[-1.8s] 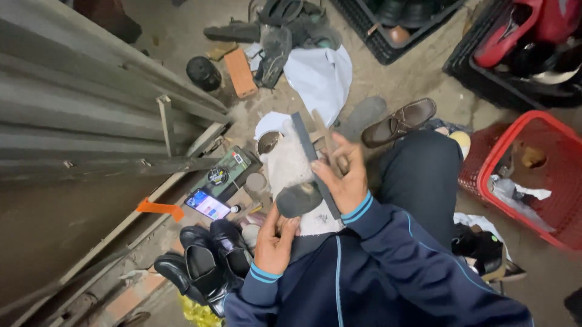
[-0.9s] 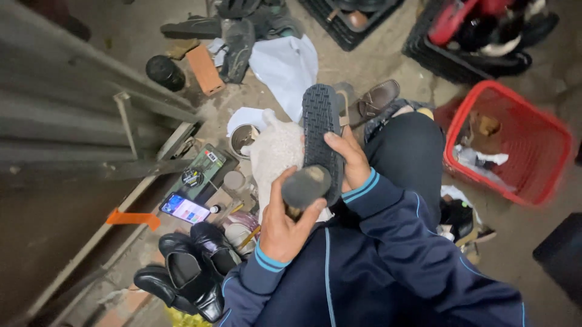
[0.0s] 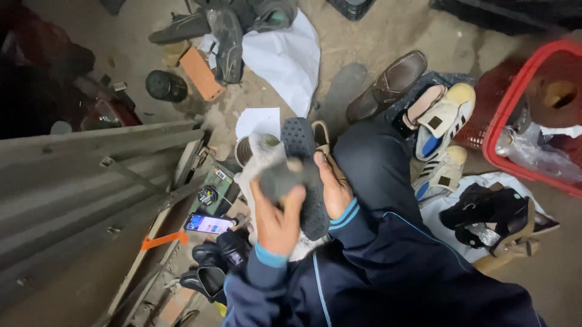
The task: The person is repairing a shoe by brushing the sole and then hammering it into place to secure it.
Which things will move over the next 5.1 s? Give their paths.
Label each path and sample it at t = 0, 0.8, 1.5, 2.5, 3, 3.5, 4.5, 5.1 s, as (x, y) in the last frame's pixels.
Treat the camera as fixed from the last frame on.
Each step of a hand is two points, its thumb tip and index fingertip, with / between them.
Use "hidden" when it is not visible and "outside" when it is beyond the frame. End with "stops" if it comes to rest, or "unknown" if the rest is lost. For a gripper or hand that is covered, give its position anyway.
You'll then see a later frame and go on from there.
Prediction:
black rubber mallet with wooden handle: (283, 180) (284, 188) (278, 179) (280, 160) (236, 139) (287, 204) (288, 187) (258, 205)
black-soled sandal with tan straps: (307, 178) (309, 178) (312, 193) (315, 197) (287, 168) (322, 186) (326, 192) (300, 203)
left hand: (302, 186)/(270, 167) (303, 189)/(263, 169) (286, 184)/(270, 173) (286, 160)/(271, 152) (230, 144)/(231, 133) (291, 218)/(276, 192) (289, 189)/(284, 188) (258, 209)/(256, 203)
right hand: (315, 148)/(319, 145) (313, 151)/(314, 134) (315, 155)/(319, 139) (314, 154)/(311, 133) (269, 173)/(292, 102) (316, 222)/(323, 182) (330, 226)/(334, 187) (291, 261)/(301, 237)

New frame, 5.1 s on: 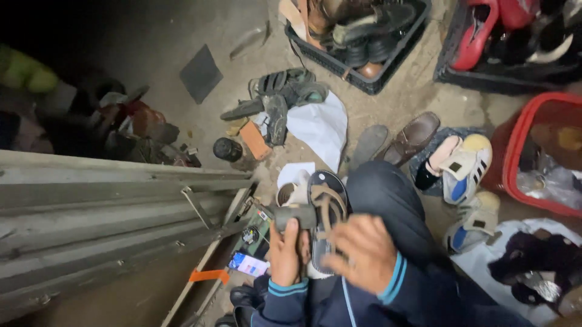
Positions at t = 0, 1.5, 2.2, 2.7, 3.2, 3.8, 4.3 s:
black rubber mallet with wooden handle: (295, 218) (330, 201) (310, 178) (313, 184) (325, 212) (315, 193) (314, 197)
black-soled sandal with tan straps: (328, 218) (358, 229) (350, 227) (350, 228) (362, 221) (353, 231) (345, 230)
left hand: (294, 219)/(293, 218) (342, 206)/(319, 191) (312, 180)/(305, 181) (320, 184)/(301, 182) (336, 220)/(320, 206) (320, 196)/(311, 194) (319, 201)/(310, 197)
right hand: (320, 257)/(329, 239) (349, 174)/(334, 160) (341, 174)/(330, 169) (330, 172)/(334, 164) (359, 167)/(339, 160) (336, 186)/(326, 166) (335, 185)/(324, 165)

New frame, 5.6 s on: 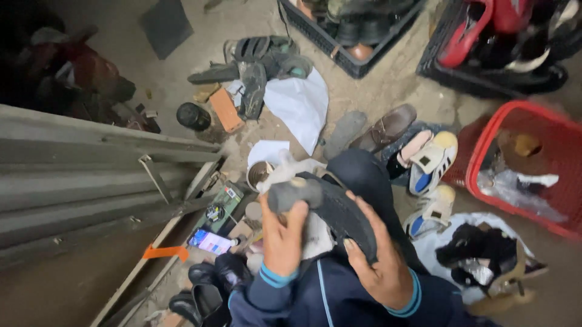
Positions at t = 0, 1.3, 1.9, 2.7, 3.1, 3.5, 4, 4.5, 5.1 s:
black rubber mallet with wooden handle: (295, 195) (270, 201) (309, 165) (313, 166) (314, 195) (315, 193) (297, 194) (299, 171) (297, 157)
black-soled sandal with tan straps: (338, 213) (323, 226) (336, 210) (336, 196) (337, 187) (344, 186) (349, 175) (336, 190) (358, 199)
left hand: (299, 205)/(273, 184) (290, 210)/(265, 194) (329, 172)/(290, 154) (323, 175)/(299, 156) (326, 209)/(303, 186) (325, 205)/(306, 180) (301, 211)/(274, 180) (318, 182)/(283, 163) (315, 168)/(283, 149)
right hand: (350, 241)/(357, 200) (317, 180)/(311, 160) (341, 150)/(336, 151) (350, 175)/(339, 148) (337, 207)/(335, 175) (338, 207)/(341, 175) (364, 207)/(371, 183) (348, 212)/(348, 188) (371, 219)/(373, 194)

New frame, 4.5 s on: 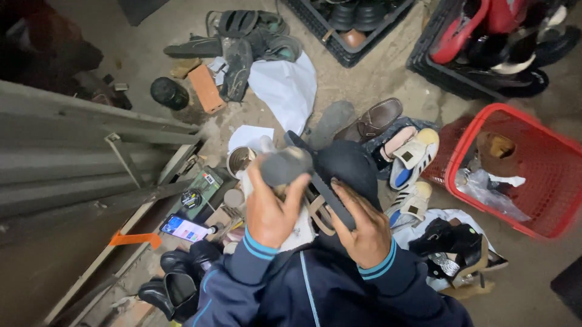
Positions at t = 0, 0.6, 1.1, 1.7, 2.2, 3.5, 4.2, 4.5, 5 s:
black rubber mallet with wooden handle: (286, 166) (284, 152) (315, 175) (320, 179) (325, 184) (308, 209) (334, 178) (337, 179) (358, 200)
black-soled sandal with tan straps: (322, 187) (344, 198) (378, 214) (353, 188) (359, 198) (372, 217) (395, 210) (399, 207) (402, 213)
left hand: (305, 179)/(269, 157) (303, 164)/(270, 142) (333, 193)/(301, 160) (342, 197)/(303, 167) (344, 203)/(307, 172) (326, 234)/(292, 185) (352, 195)/(322, 165) (355, 197)/(320, 162) (380, 221)/(345, 185)
right hand: (333, 210)/(335, 186) (356, 218)/(360, 194) (395, 233)/(398, 207) (335, 189)/(344, 163) (332, 198)/(345, 162) (369, 228)/(371, 197) (431, 237)/(419, 206) (428, 233)/(422, 205) (432, 238)/(426, 211)

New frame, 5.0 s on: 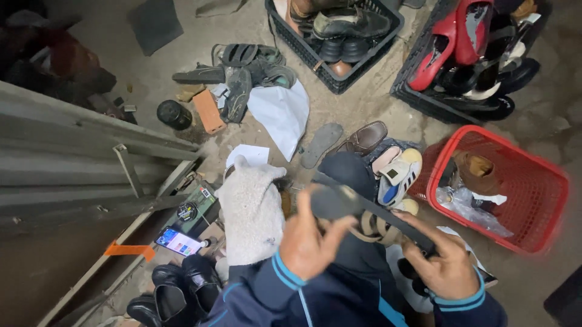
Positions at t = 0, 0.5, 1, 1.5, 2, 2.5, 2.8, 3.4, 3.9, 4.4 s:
black rubber mallet with wooden handle: (335, 203) (310, 180) (298, 175) (304, 177) (296, 185) (257, 202) (195, 191) (212, 201) (214, 201) (223, 203)
black-soled sandal with tan straps: (377, 218) (364, 206) (332, 191) (338, 196) (337, 203) (309, 201) (278, 209) (261, 203) (267, 207) (272, 209)
left hand: (353, 220)/(324, 190) (327, 195)/(295, 168) (316, 182)/(286, 165) (320, 181)/(299, 163) (303, 195)/(296, 171) (266, 221)/(245, 186) (207, 200)/(181, 181) (224, 208)/(203, 195) (227, 214)/(198, 194) (236, 211)/(211, 198)
right hand: (404, 241)/(398, 216) (398, 244)/(391, 196) (332, 196)/(334, 177) (336, 199)/(338, 184) (335, 212)/(338, 192) (309, 215)/(309, 197) (263, 185)/(259, 164) (245, 208)/(269, 170) (256, 202)/(268, 176) (258, 198)/(269, 179)

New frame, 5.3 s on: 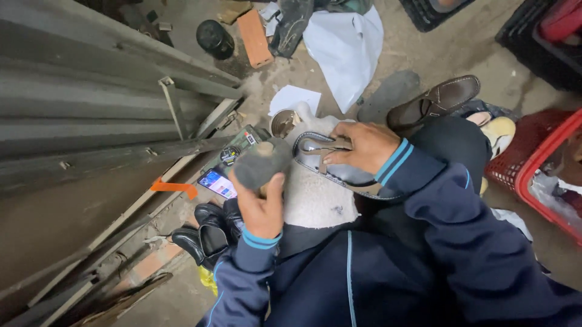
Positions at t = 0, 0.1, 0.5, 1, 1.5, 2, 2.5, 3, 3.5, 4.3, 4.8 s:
black rubber mallet with wooden handle: (262, 163) (279, 159) (284, 182) (266, 176) (267, 171) (281, 168) (285, 167) (308, 182) (311, 181) (314, 172) (315, 175)
black-soled sandal with tan straps: (344, 167) (342, 168) (344, 169) (353, 176) (354, 172) (365, 163) (365, 167) (366, 169) (369, 167) (370, 171) (365, 148)
left hand: (283, 172)/(256, 158) (295, 168)/(271, 155) (302, 190)/(269, 166) (288, 181)/(271, 164) (291, 180)/(273, 164) (300, 187)/(286, 176) (300, 185)/(263, 150) (318, 196)/(297, 166) (315, 195)/(278, 164) (328, 189)/(301, 159) (331, 192)/(304, 163)
right hand: (326, 157)/(331, 136) (326, 155)/(332, 136) (326, 156)/(332, 136) (328, 165)/(333, 146) (334, 170)/(334, 144) (338, 176)/(327, 147) (343, 188)/(337, 177) (348, 189)/(342, 181) (349, 196)/(341, 186) (344, 242)/(344, 241) (342, 178)/(353, 172)

